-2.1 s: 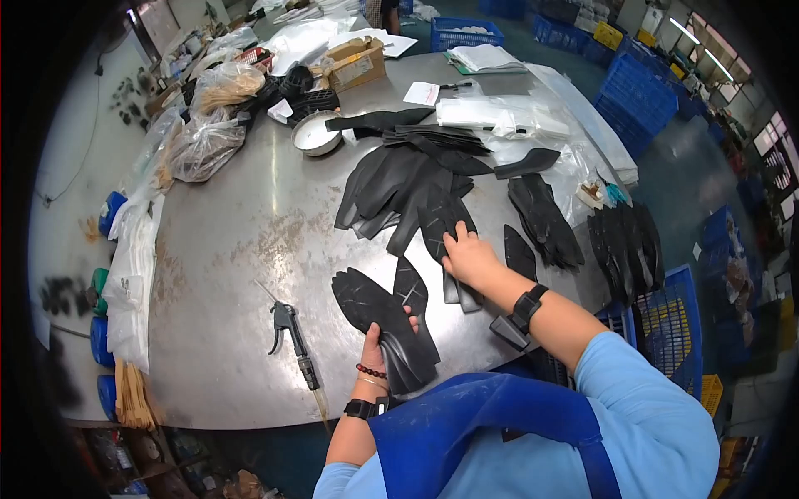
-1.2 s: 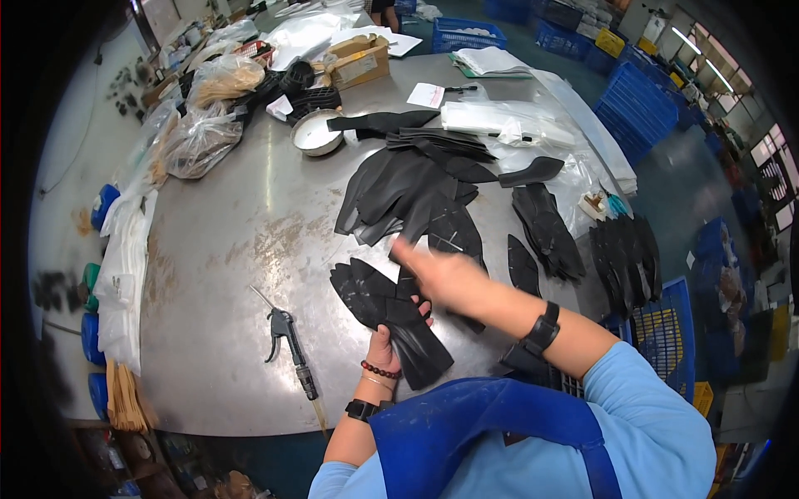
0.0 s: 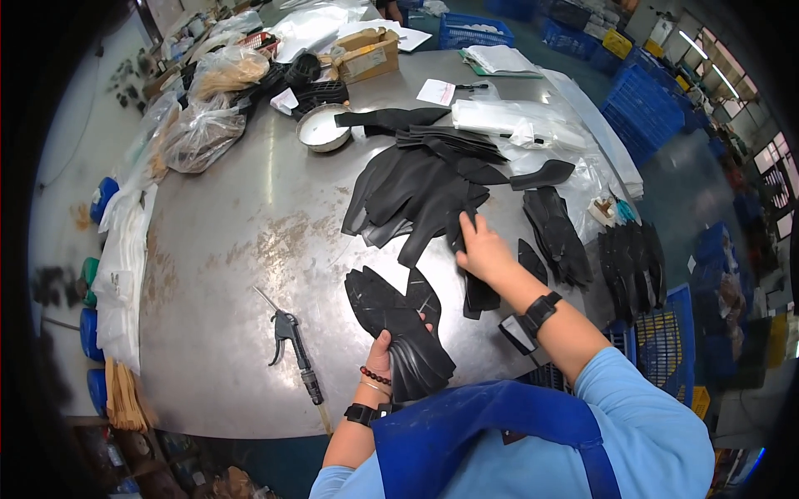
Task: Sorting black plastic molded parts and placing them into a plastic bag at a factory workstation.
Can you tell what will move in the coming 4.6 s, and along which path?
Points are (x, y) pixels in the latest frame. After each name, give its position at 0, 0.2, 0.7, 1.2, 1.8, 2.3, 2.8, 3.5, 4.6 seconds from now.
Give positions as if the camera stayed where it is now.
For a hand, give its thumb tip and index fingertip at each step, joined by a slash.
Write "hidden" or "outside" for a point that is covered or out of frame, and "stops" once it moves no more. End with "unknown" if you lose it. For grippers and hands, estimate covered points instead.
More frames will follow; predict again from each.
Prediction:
fanned stack of black soles: (399, 332) (400, 330) (398, 330) (396, 330) (416, 318) (466, 282) (579, 232) (657, 244) (641, 260)
clear plastic bag: (581, 187) (581, 187) (581, 187) (581, 187) (581, 187) (581, 187) (581, 187) (581, 187) (567, 177)
small pile of black soles: (472, 262) (472, 257) (470, 260) (468, 257) (463, 241) hidden hidden (538, 241) hidden
left hand: (382, 331)/(419, 317) (382, 327)/(419, 315) (383, 328)/(416, 316) (376, 331)/(413, 316) (408, 326)/(435, 302) (487, 305)/(484, 268) (602, 299)/(572, 212) (618, 263)/(598, 221) (552, 199)/(556, 167)
right hand: (465, 252)/(465, 213) (472, 251)/(470, 222) (466, 264)/(468, 226) (465, 247)/(462, 228) (468, 246)/(469, 226) (523, 302)/(525, 216) (649, 281)/(610, 219) (671, 256)/(685, 220) (578, 171)/(582, 168)

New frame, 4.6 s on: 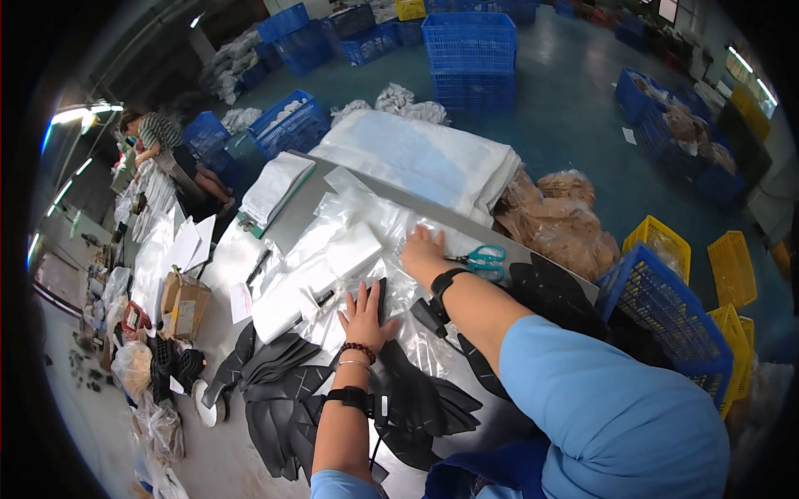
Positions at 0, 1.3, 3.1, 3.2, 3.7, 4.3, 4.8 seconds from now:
clear plastic bag: (399, 274) (315, 400) outside outside outside (615, 445) (508, 293)
left hand: (395, 324)/(375, 285) (359, 484)/(335, 430) outside outside (111, 353)/(97, 324) outside (441, 341)/(443, 330)
right hand: (408, 250)/(414, 235) (455, 342)/(428, 361) outside/(488, 496) (589, 396)/(604, 374) outside (685, 323)/(675, 315) (578, 239)/(576, 243)

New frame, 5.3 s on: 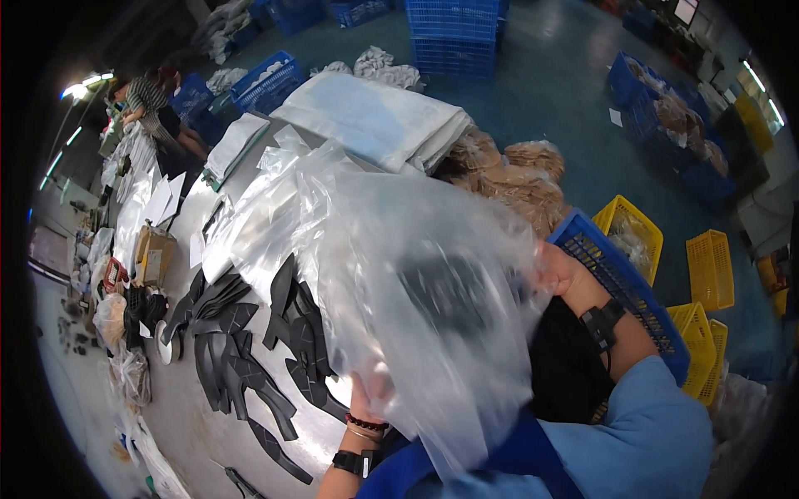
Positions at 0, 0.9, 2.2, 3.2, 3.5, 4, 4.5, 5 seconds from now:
large pile of black soles: (452, 297) (420, 319) (391, 367) (343, 403) (343, 403) (316, 477) hidden hidden
clear plastic bag: (431, 306) (404, 299) (343, 359) (340, 386) (311, 444) (274, 464) (345, 481) (357, 406)
left hand: (385, 372)/(385, 359) (359, 333)/(367, 321) (326, 398)/(353, 392) outside/(273, 493) outside unknown
right hand: (520, 257)/(506, 252) (506, 295)/(500, 296) (388, 417)/(386, 402) (446, 273)/(439, 266) (482, 117)/(463, 103) (444, 179)/(450, 191) (298, 456)/(268, 437) (336, 323)/(311, 306)

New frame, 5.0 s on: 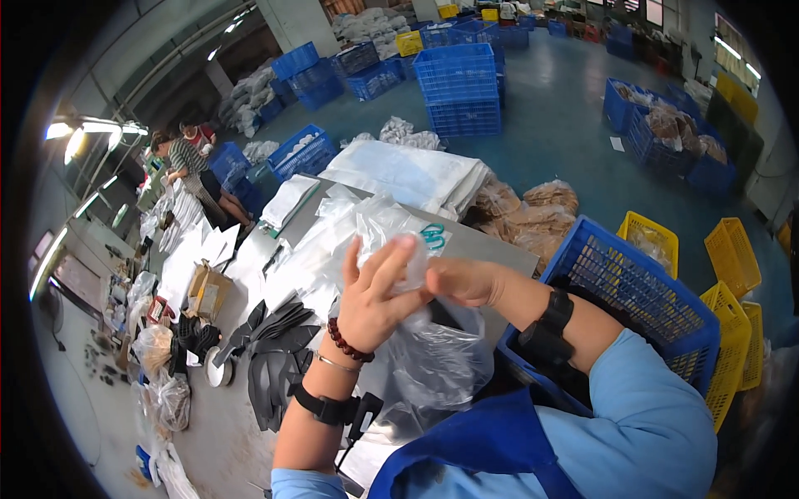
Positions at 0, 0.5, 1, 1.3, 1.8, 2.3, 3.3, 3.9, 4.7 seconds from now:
large pile of black soles: hidden (433, 363) hidden hidden hidden (626, 195) hidden hidden hidden
clear plastic bag: (424, 343) (429, 351) (437, 355) (440, 356) (399, 345) (623, 166) hidden hidden hidden
loose pile of black soles: hidden hidden hidden hidden hidden (374, 336) (374, 336) (374, 336) (366, 381)
black shoe sole: hidden hidden hidden hidden hidden (399, 388) (374, 398) (332, 465) (324, 474)
left hand: (411, 297)/(422, 290) (397, 318)/(418, 316) (439, 284)/(449, 273) (443, 310)/(456, 280) (291, 231)/(300, 180) (265, 333)/(256, 283) (369, 440)/(365, 428) (330, 460)/(344, 449) (312, 467)/(335, 456)
right hand: (414, 263)/(390, 268) (467, 223)/(458, 239) (478, 265)/(465, 276) (460, 290)/(452, 284) (384, 286)/(384, 274) (714, 86)/(709, 76) (380, 385)/(380, 368) (346, 394)/(343, 382) (362, 392)/(361, 391)

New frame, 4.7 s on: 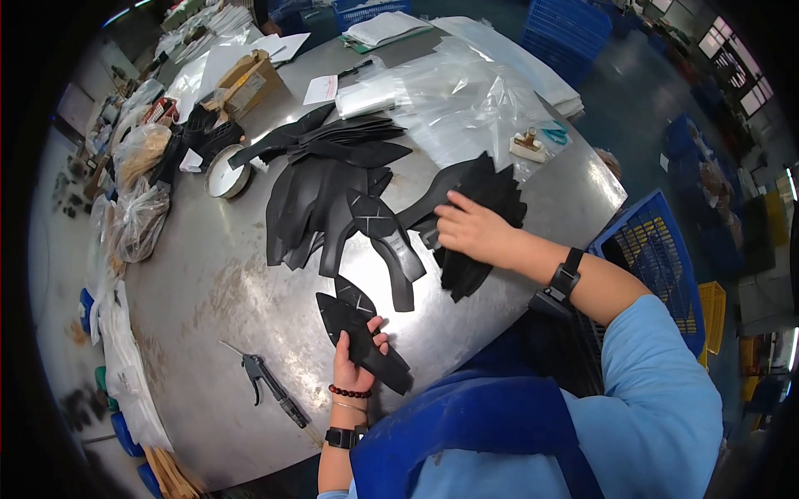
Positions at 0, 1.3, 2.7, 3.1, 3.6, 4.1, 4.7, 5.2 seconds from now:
loose pile of black soles: (477, 227) (485, 249) (483, 231) (482, 237) (483, 237) (488, 237) (478, 231) (477, 226)
gathered stack of black soles: hidden (406, 322) (415, 329) (378, 328) (416, 332) (416, 330) (405, 335) (427, 317)
left hand: (341, 330)/(373, 320) (389, 327)/(422, 308) (417, 335)/(436, 318) (362, 334)/(400, 313) (403, 339)/(439, 329) (403, 335)/(437, 328) (394, 338)/(429, 334) (377, 346)/(423, 307)
right hand: (457, 241)/(456, 239) (451, 331)/(460, 304) (474, 275)/(484, 257) (487, 324)/(485, 320) (500, 250)/(507, 214) (506, 257)/(501, 226) (494, 260)/(485, 234) (452, 293)/(453, 235)

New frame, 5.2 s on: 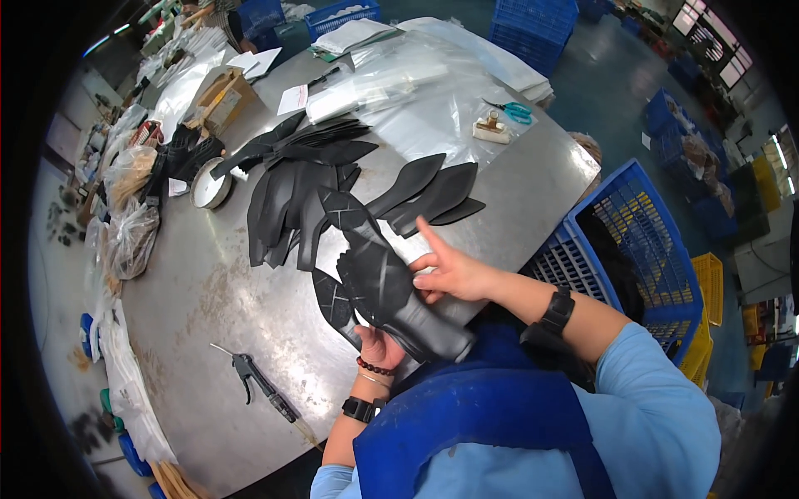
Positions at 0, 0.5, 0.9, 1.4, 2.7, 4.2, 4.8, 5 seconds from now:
loose pile of black soles: (437, 200) (437, 200) (435, 187) (444, 183) hidden hidden hidden hidden
gathered stack of black soles: (399, 299) (365, 335) (373, 320) hidden (336, 373) (276, 314) (297, 301) (294, 308)
black shoe sole: (406, 185) (404, 189) (433, 208) hidden hidden hidden hidden hidden
small pile of black soles: (348, 218) (348, 218) (348, 218) (348, 218) (362, 253) hidden hidden hidden
left hand: (352, 330)/(397, 292) (351, 367)/(388, 329) (354, 343)/(386, 309) unknown
right hand: (421, 273)/(419, 219) (419, 182)/(403, 172) (450, 203)/(437, 204) (454, 205)/(452, 209) (361, 272)/(346, 278) (255, 296)/(238, 275) (333, 145)/(323, 130) (340, 118)/(331, 119)

